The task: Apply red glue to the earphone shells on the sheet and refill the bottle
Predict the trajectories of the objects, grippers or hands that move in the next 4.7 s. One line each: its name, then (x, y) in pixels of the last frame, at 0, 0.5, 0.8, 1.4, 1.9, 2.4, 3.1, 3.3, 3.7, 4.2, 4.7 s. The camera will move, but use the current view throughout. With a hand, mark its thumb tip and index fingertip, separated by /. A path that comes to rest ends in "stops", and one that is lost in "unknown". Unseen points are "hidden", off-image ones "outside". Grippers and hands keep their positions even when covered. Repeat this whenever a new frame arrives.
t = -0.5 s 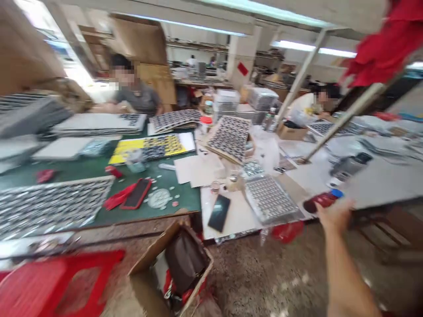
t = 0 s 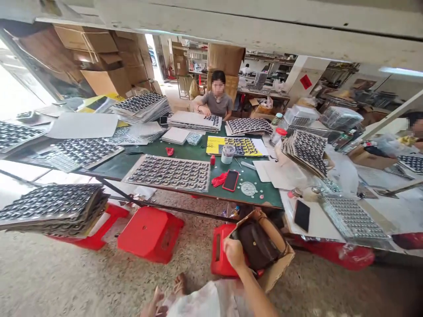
small red glue squeeze bottle: (213, 160) (213, 160) (213, 160) (211, 157) (197, 162) (184, 165) (185, 158) (187, 155) (183, 151) (192, 143) (196, 146)
right hand: (227, 244)/(226, 253) (222, 190)/(222, 191) (242, 180)/(243, 182) (259, 181)/(260, 187) (200, 152)/(201, 152) (181, 156)/(180, 154) (180, 152)/(182, 145) (180, 144)/(184, 146) (176, 140)/(178, 141) (188, 133)/(192, 138) (193, 134)/(199, 140)

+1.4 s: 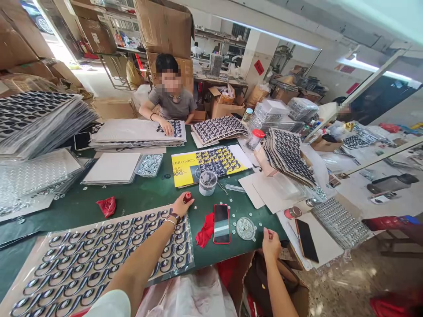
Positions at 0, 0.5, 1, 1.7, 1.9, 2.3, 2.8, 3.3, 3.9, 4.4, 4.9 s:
small red glue squeeze bottle: (187, 197) (168, 261) (137, 305) (133, 307) (136, 299) outside (143, 260) (156, 249) (156, 241) (162, 257) (211, 237)
left hand: (193, 194)/(192, 192) (177, 267)/(176, 264) (145, 313)/(146, 308) outside (142, 315)/(150, 302) outside (152, 277)/(146, 271) (165, 262)/(166, 251) (173, 257)/(165, 254) (175, 277)/(170, 272) (203, 248)/(207, 232)
right hand: (265, 226)/(266, 230) (172, 268)/(174, 252) outside outside/(110, 313) outside/(117, 313) outside (119, 278)/(142, 261) (140, 243)/(164, 256) (148, 239)/(164, 252) (148, 260)/(172, 263) (204, 242)/(206, 231)

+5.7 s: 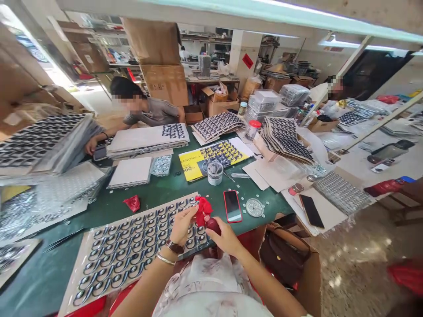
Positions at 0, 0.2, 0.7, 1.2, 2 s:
small red glue squeeze bottle: (213, 226) (202, 230) (192, 236) (193, 236) (198, 230)
red wiping cloth: (202, 210) (192, 215) (179, 224) (176, 229) (180, 213)
left hand: (200, 207)/(203, 208) (184, 215)/(190, 216) (175, 230)/(177, 234) (170, 234)/(163, 246) (169, 217)/(174, 215)
right hand: (207, 231)/(208, 224) (195, 235)/(197, 229) (185, 244)/(186, 235) (188, 244)/(188, 234) (189, 237)/(188, 230)

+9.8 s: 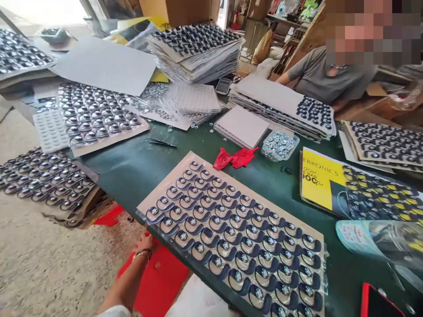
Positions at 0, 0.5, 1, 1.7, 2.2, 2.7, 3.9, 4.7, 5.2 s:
small red glue squeeze bottle: hidden hidden (234, 235) (246, 154) (261, 153) outside outside (223, 158) (216, 147)
dark metal tweezers: (162, 143) (162, 143) (164, 146) hidden hidden (271, 215) outside (157, 161) hidden

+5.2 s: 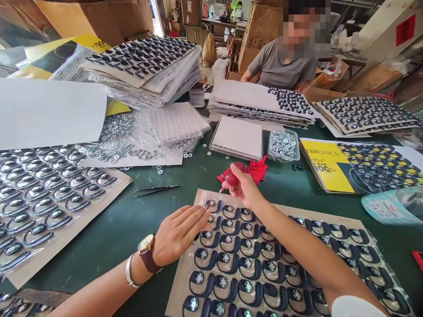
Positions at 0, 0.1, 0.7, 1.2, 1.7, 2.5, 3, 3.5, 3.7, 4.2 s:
small red glue squeeze bottle: (233, 174) (231, 174) (225, 180) (225, 181) (226, 180) stops
dark metal tweezers: hidden hidden hidden hidden hidden hidden hidden (189, 231) (188, 228) (185, 215)
left hand: (207, 228)/(215, 215) (209, 229)/(215, 216) (213, 228)/(215, 219) (214, 228)/(215, 219) (213, 227)/(215, 218) (211, 224)/(214, 216) (212, 224)/(214, 216) (206, 216)/(211, 212) (205, 215)/(210, 210) (200, 208)/(206, 207)
right hand: (233, 165)/(228, 182) (229, 165)/(225, 181) (215, 179)/(217, 187) (214, 185)/(218, 189) (215, 185)/(219, 191) (216, 185)/(222, 187) (217, 183)/(222, 188) (217, 185)/(220, 184) (217, 185)/(221, 187) (216, 188)/(220, 192)

